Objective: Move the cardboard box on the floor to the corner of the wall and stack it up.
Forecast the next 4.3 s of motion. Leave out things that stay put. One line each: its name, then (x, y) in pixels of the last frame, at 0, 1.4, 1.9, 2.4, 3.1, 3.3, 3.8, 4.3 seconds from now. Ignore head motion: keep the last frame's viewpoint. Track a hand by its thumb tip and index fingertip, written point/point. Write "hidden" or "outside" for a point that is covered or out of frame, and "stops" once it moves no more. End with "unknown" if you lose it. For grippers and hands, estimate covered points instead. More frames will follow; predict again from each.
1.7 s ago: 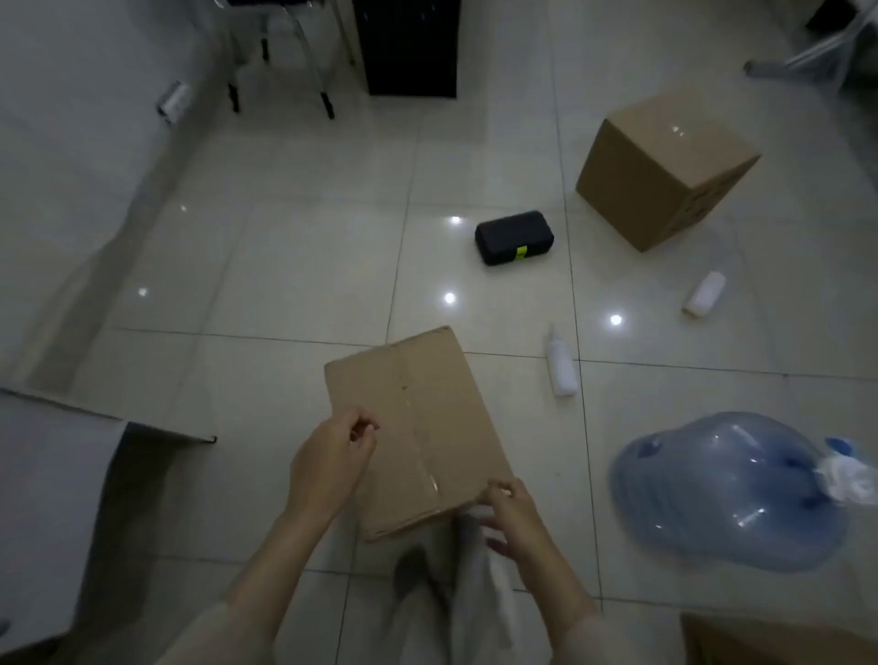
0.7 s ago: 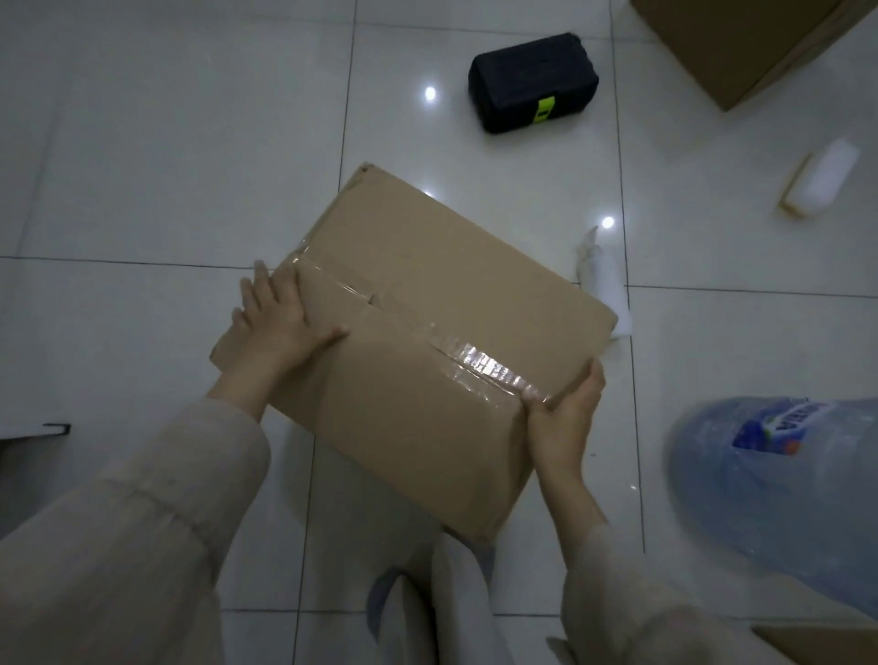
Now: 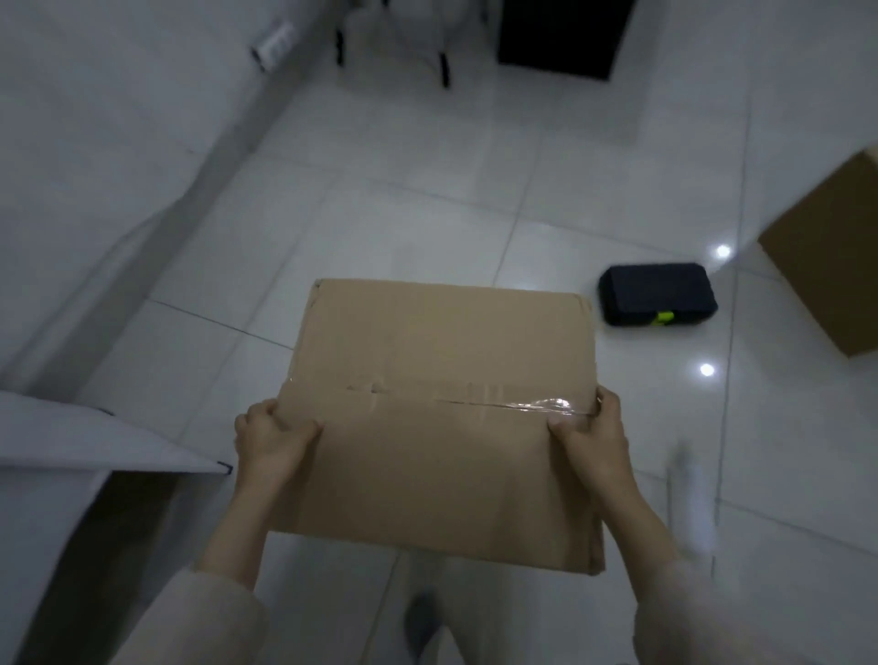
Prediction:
taped brown cardboard box: (446, 418) (124, 279) (150, 303) (232, 272) stops
left hand: (318, 406)/(275, 398) (23, 289)/(12, 319) (68, 289)/(68, 305) outside outside outside outside outside
right hand: (548, 401)/(578, 366) (99, 149)/(98, 146) (145, 199)/(139, 210) outside outside outside unknown

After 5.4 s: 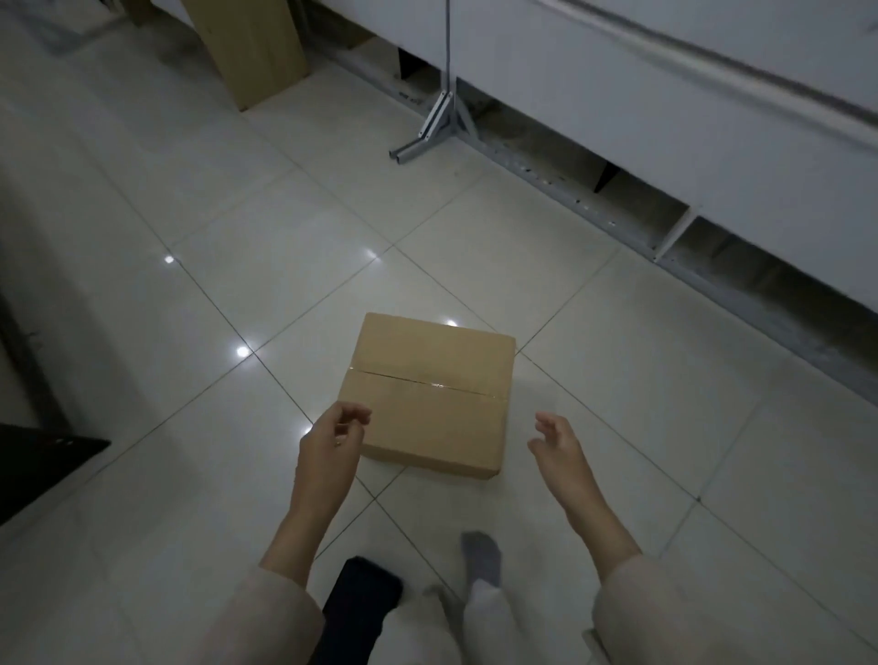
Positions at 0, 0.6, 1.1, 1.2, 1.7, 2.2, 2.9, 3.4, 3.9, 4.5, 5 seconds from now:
taped brown cardboard box: (429, 392) (430, 394) (353, 398) (310, 414) outside outside outside outside outside stops
left hand: (358, 420)/(373, 413) (376, 397)/(337, 390) (285, 418)/(239, 434) (227, 462)/(174, 491) outside unknown
right hand: (531, 440)/(533, 415) (480, 414)/(504, 410) (420, 403)/(437, 384) (377, 410)/(393, 383) (105, 642)/(105, 585) outside outside outside unknown

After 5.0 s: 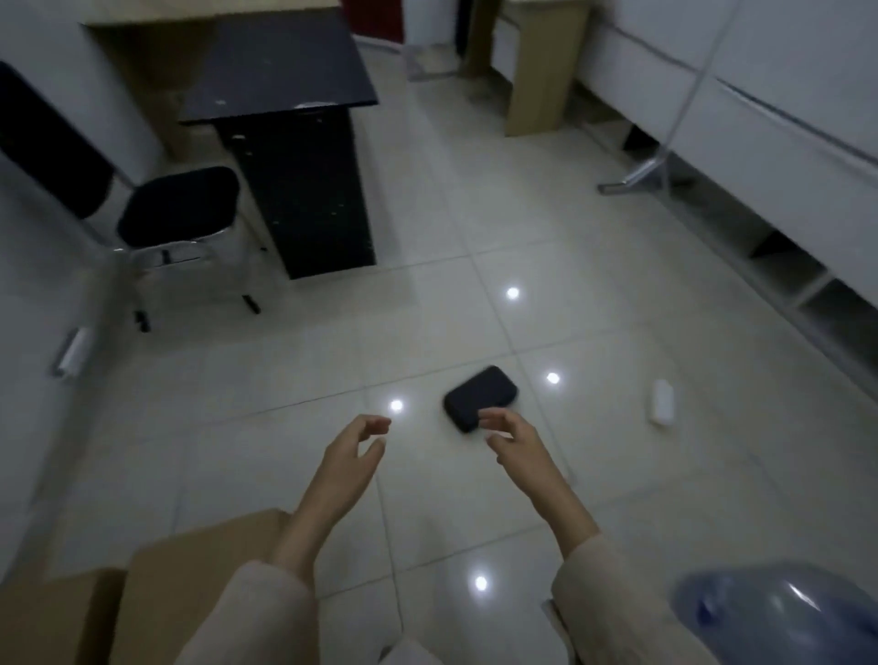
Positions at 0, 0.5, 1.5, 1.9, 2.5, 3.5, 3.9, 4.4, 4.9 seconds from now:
left hand: (391, 441)/(400, 427) (729, 591)/(747, 584) outside outside outside outside outside outside outside
right hand: (499, 441)/(487, 421) outside outside outside outside outside outside outside outside/(838, 610)

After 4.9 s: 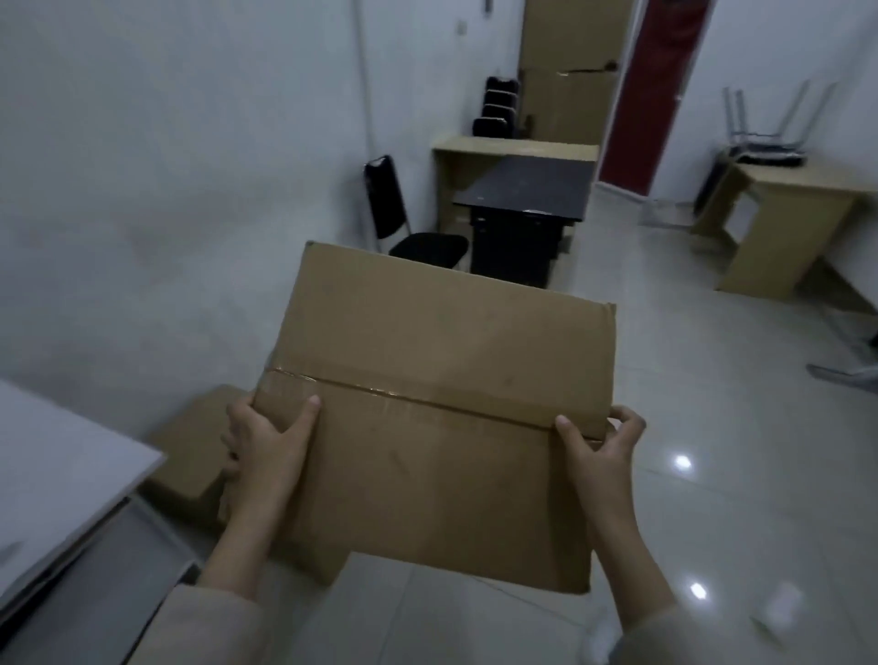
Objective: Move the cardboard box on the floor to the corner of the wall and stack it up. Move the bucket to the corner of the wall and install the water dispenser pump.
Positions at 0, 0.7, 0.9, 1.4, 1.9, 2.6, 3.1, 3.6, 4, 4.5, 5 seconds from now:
taped brown cardboard box: (432, 414) (295, 352) (281, 346) (226, 391) (203, 410) (230, 416) stops
left hand: (314, 393)/(257, 398) (199, 363)/(160, 386) (186, 366)/(165, 378) (159, 398)/(133, 421) (166, 408)/(118, 424) (272, 364)/(272, 358) (394, 359)/(404, 353) (579, 404)/(594, 403) (710, 491)/(736, 496) outside outside
right hand: (559, 414)/(602, 406) (355, 285)/(370, 275) (326, 278)/(340, 268) (258, 327)/(264, 313) (236, 360)/(229, 347) (297, 365)/(288, 364) (458, 383)/(449, 374) (696, 510)/(687, 482) outside outside outside

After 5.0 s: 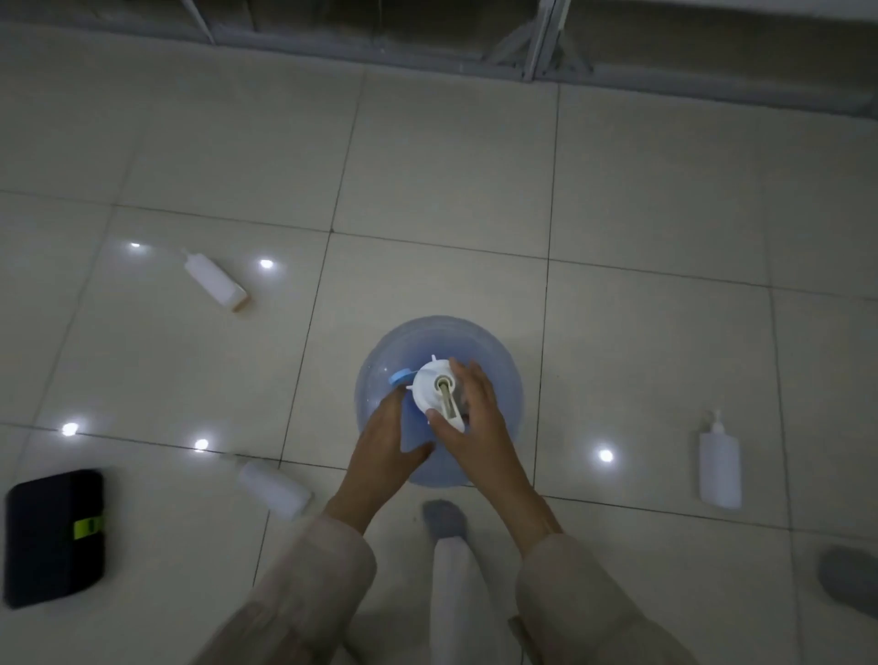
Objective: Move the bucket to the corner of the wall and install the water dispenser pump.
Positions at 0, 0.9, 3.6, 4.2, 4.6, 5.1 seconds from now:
blue water jug with white pump: (439, 398) (387, 370) outside outside outside outside
left hand: (446, 439)/(419, 387) (349, 317)/(331, 312) unknown
right hand: (426, 410)/(452, 362) (402, 355)/(429, 300) unknown

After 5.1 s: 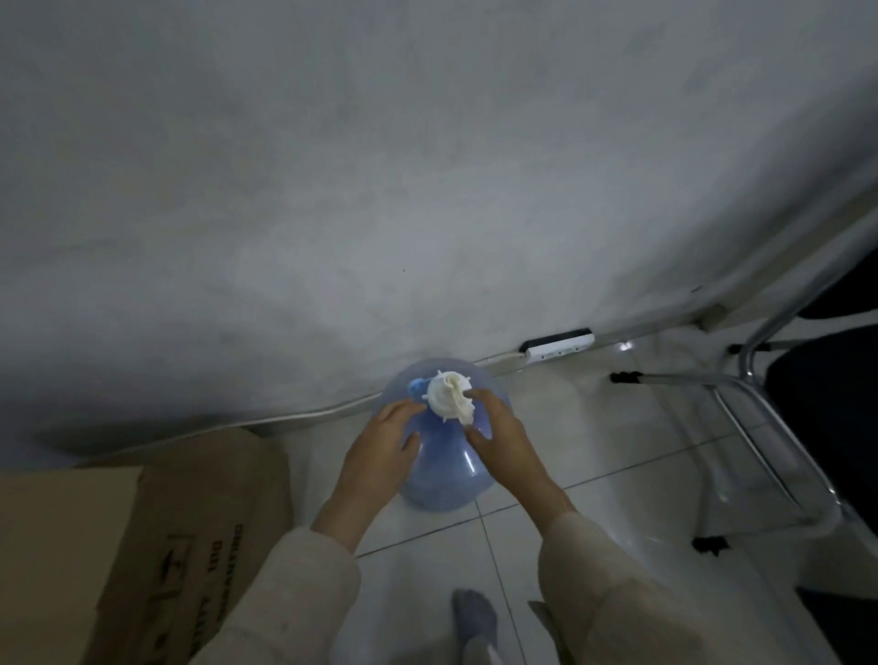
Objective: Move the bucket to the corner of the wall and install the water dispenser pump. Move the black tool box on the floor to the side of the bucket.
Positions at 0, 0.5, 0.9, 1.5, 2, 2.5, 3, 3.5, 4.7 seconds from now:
black tool box with green latch: hidden hidden hidden outside outside outside outside outside (397, 649)
left hand: (414, 438)/(419, 410) outside unknown
right hand: (466, 424)/(463, 402) outside unknown

